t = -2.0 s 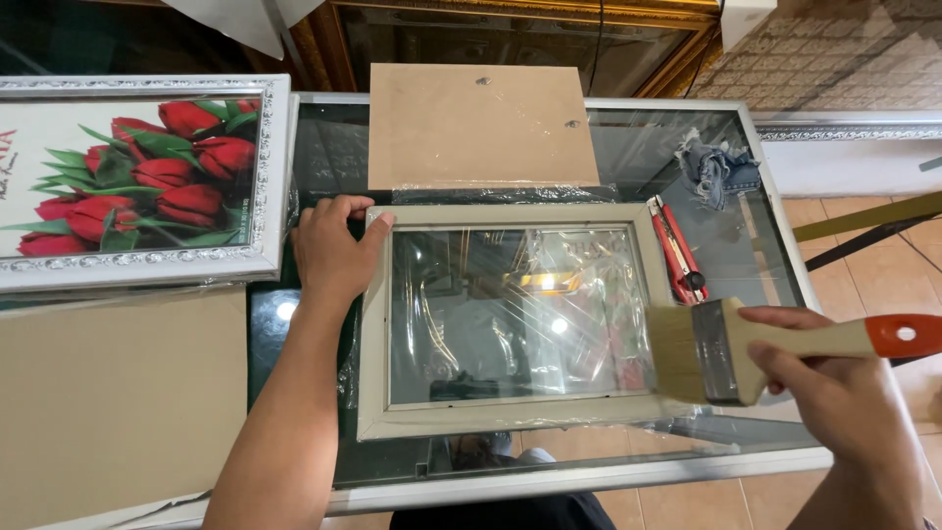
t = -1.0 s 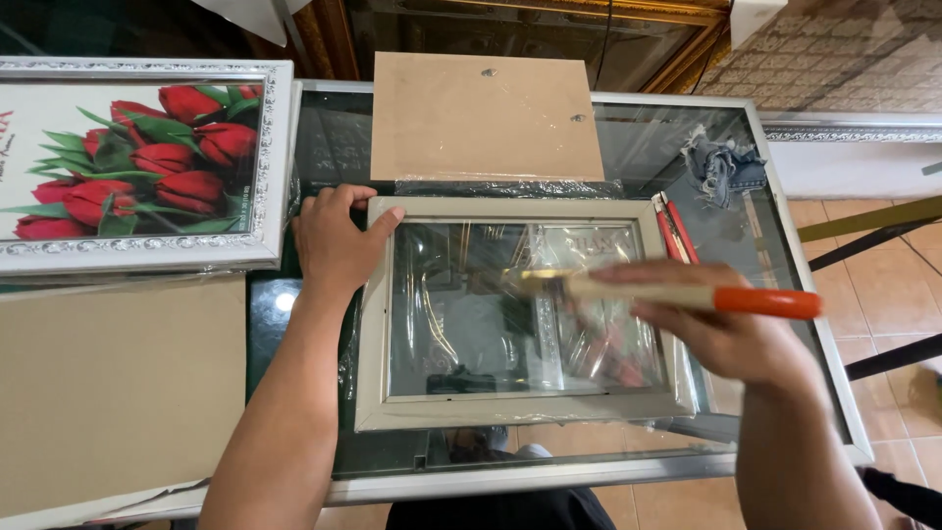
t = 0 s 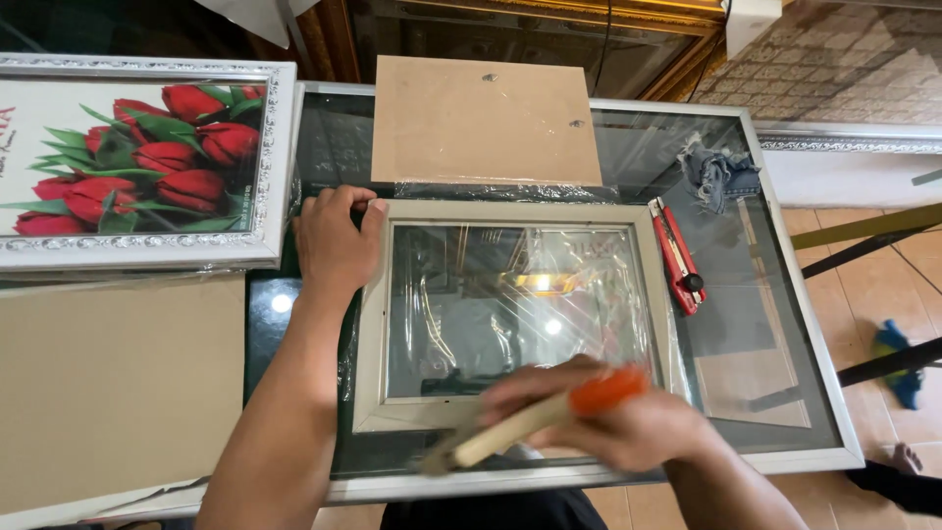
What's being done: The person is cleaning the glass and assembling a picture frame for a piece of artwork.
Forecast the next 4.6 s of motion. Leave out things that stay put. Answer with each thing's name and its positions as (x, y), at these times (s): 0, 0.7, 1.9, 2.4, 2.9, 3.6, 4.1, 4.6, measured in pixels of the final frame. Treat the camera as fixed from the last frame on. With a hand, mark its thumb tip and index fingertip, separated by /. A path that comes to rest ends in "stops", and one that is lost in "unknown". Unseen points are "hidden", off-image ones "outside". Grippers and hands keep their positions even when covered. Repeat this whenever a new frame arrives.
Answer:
wide paintbrush with orange-tipped handle: (515, 428) (773, 334) stops
frayed denim rag: (718, 174) (709, 169) (520, 283) (511, 288) (526, 287) (522, 293) (512, 309) (526, 303)
left hand: (382, 204)/(371, 203) (382, 204)/(371, 201) (511, 294)/(508, 254) (472, 253)/(457, 210) (504, 287)/(494, 229) (518, 320)/(526, 291) (522, 309)/(517, 264) (505, 295)/(506, 271)
right hand: (540, 424)/(506, 388) (696, 202)/(717, 159) (552, 264)/(530, 246) (556, 276)/(552, 240) (554, 299)/(542, 275) (555, 278)/(551, 242) (574, 299)/(534, 262) (558, 289)/(549, 272)

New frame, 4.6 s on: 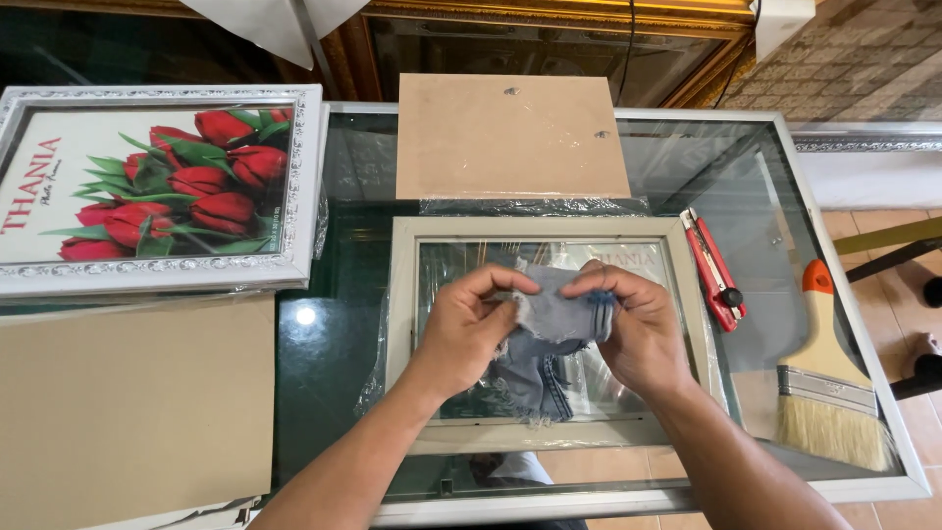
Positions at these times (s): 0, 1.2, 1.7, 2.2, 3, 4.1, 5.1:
frayed denim rag: (551, 327) (536, 334) (549, 323) (534, 311) (663, 257) (656, 275) (439, 295)
left hand: (528, 316)/(527, 291) (532, 313)/(528, 296) (508, 321)/(533, 280) (513, 321)/(531, 305) (409, 248)/(405, 209) (407, 238)/(400, 214) (409, 237)/(399, 214)
right hand: (582, 308)/(572, 292) (582, 311)/(549, 259) (591, 321)/(569, 297) (562, 317)/(546, 285) (669, 265)/(661, 231) (641, 291)/(648, 270) (459, 336)/(454, 312)

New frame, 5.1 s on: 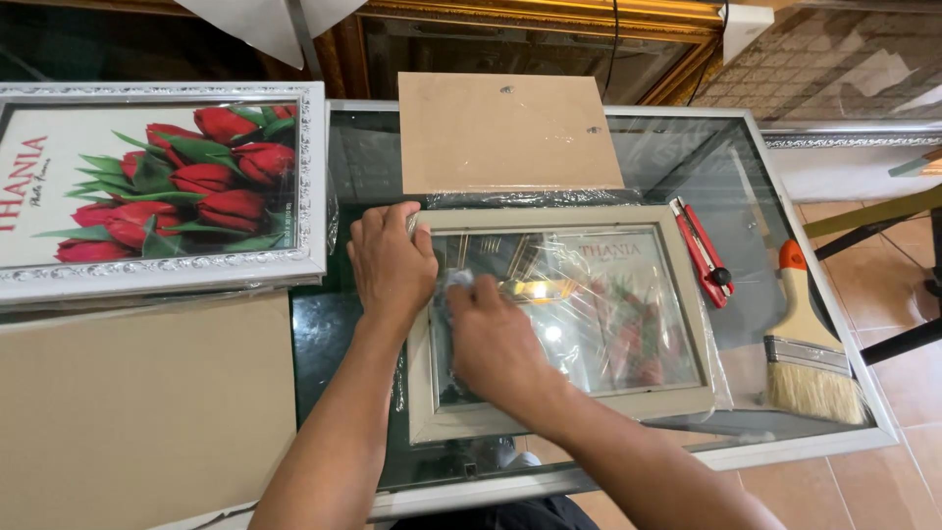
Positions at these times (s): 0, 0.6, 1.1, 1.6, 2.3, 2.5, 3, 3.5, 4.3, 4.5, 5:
frayed denim rag: (458, 284) (502, 305) (647, 325) (444, 276) (474, 246) (612, 240) (645, 304) (575, 351) (623, 283) (645, 279) (568, 250)
right hand: (478, 323)/(472, 300) (517, 339)/(515, 314) (647, 348)/(653, 321) (471, 301)/(441, 280) (495, 261)/(488, 240) (616, 252)/(616, 234) (644, 326)/(642, 304) (585, 374)/(580, 339) (617, 302)/(622, 288) (634, 291)/(641, 279) (571, 265)/(577, 245)

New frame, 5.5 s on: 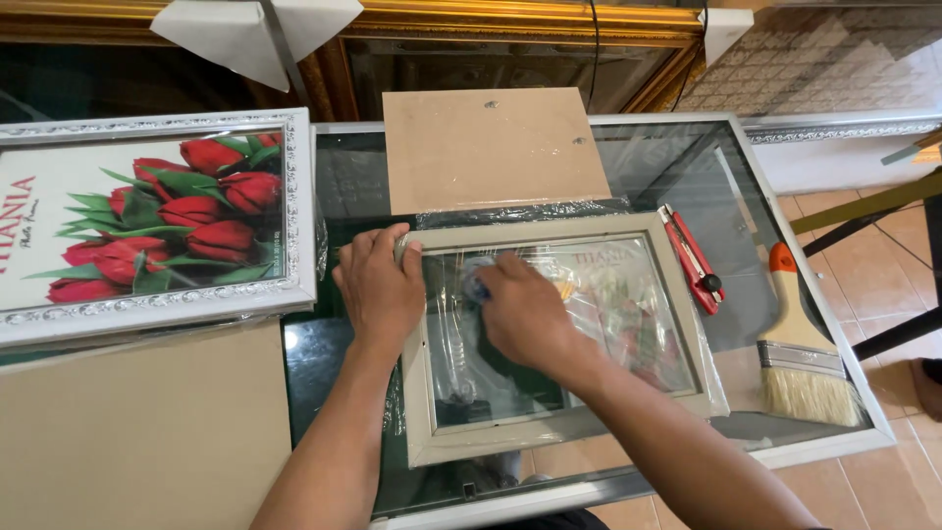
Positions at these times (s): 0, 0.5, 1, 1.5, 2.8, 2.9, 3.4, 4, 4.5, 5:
frayed denim rag: (477, 278) (621, 265) (670, 375) (574, 288) (446, 393) (457, 414) (584, 267) (590, 267) (439, 316) (650, 303)
right hand: (499, 299)/(488, 277) (624, 278)/(620, 257) (710, 393)/(664, 361) (597, 307)/(567, 286) (486, 405)/(443, 385) (502, 420)/(459, 398) (584, 283)/(592, 272) (586, 281)/(596, 265) (464, 340)/(460, 321) (637, 320)/(649, 303)

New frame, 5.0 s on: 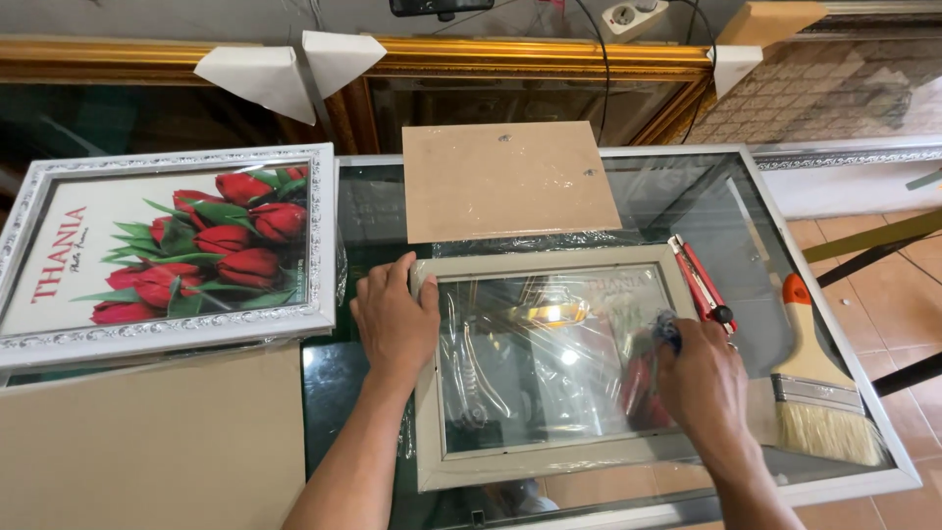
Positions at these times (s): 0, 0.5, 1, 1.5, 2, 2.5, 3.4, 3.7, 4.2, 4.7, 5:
frayed denim rag: (667, 331) (576, 387) (492, 409) (487, 293) (651, 297) (602, 386) (476, 339) (585, 315) (463, 305) (478, 441) (541, 341)
left hand: (432, 280)/(410, 257) (435, 280)/(414, 256) (433, 278)/(412, 257) (434, 281)/(413, 257) (434, 280)/(414, 257) (432, 281)/(410, 254) (434, 281)/(410, 257) (434, 283)/(412, 258) (420, 281)/(411, 257) (423, 283)/(404, 254) (520, 343)/(513, 292)
right hand: (654, 348)/(666, 331) (587, 420)/(577, 372) (516, 431)/(496, 388) (507, 309)/(494, 286) (676, 318)/(653, 290) (608, 410)/(603, 377) (490, 364)/(486, 337) (584, 330)/(585, 305) (498, 321)/(466, 297) (513, 463)/(471, 431) (548, 355)/(537, 316)

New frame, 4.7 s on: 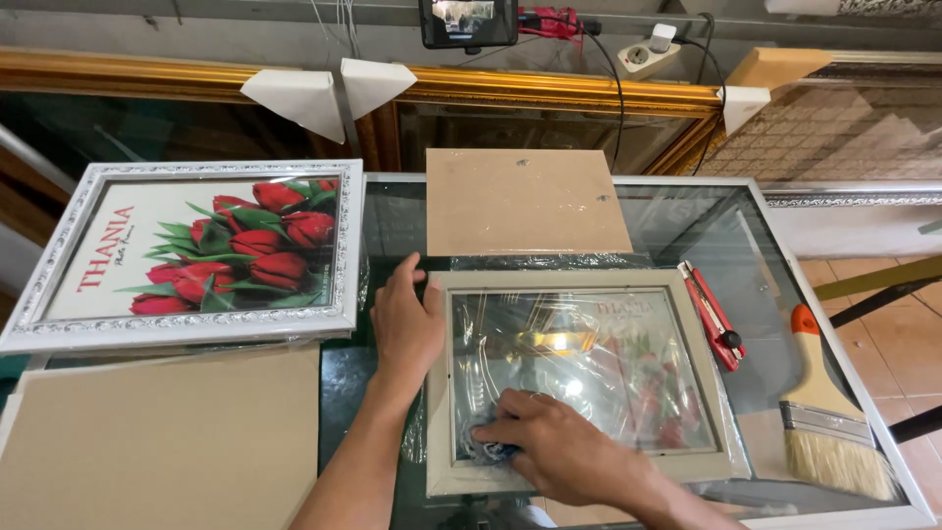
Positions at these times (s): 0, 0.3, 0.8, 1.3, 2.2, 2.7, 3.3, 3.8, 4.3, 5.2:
frayed denim rag: (487, 442) (550, 345) (514, 334) (484, 296) (486, 298) (479, 307) (489, 305) hidden hidden (673, 434)
left hand: (436, 287)/(418, 260) (530, 346)/(524, 296) (507, 350)/(510, 316) (462, 318)/(474, 289) (495, 312)/(472, 288) (462, 322)/(464, 284) (473, 325)/(472, 297) (609, 303)/(606, 295) (669, 292)/(665, 289) (650, 413)/(689, 427)
right hand: (521, 464)/(480, 432) (556, 359)/(546, 321) (551, 346)/(554, 332) (680, 284)/(688, 265) (676, 285)/(680, 269) (671, 286)/(682, 266) (670, 286)/(681, 269) (678, 287)/(680, 267) (686, 285)/(671, 270) (672, 302)/(677, 267)

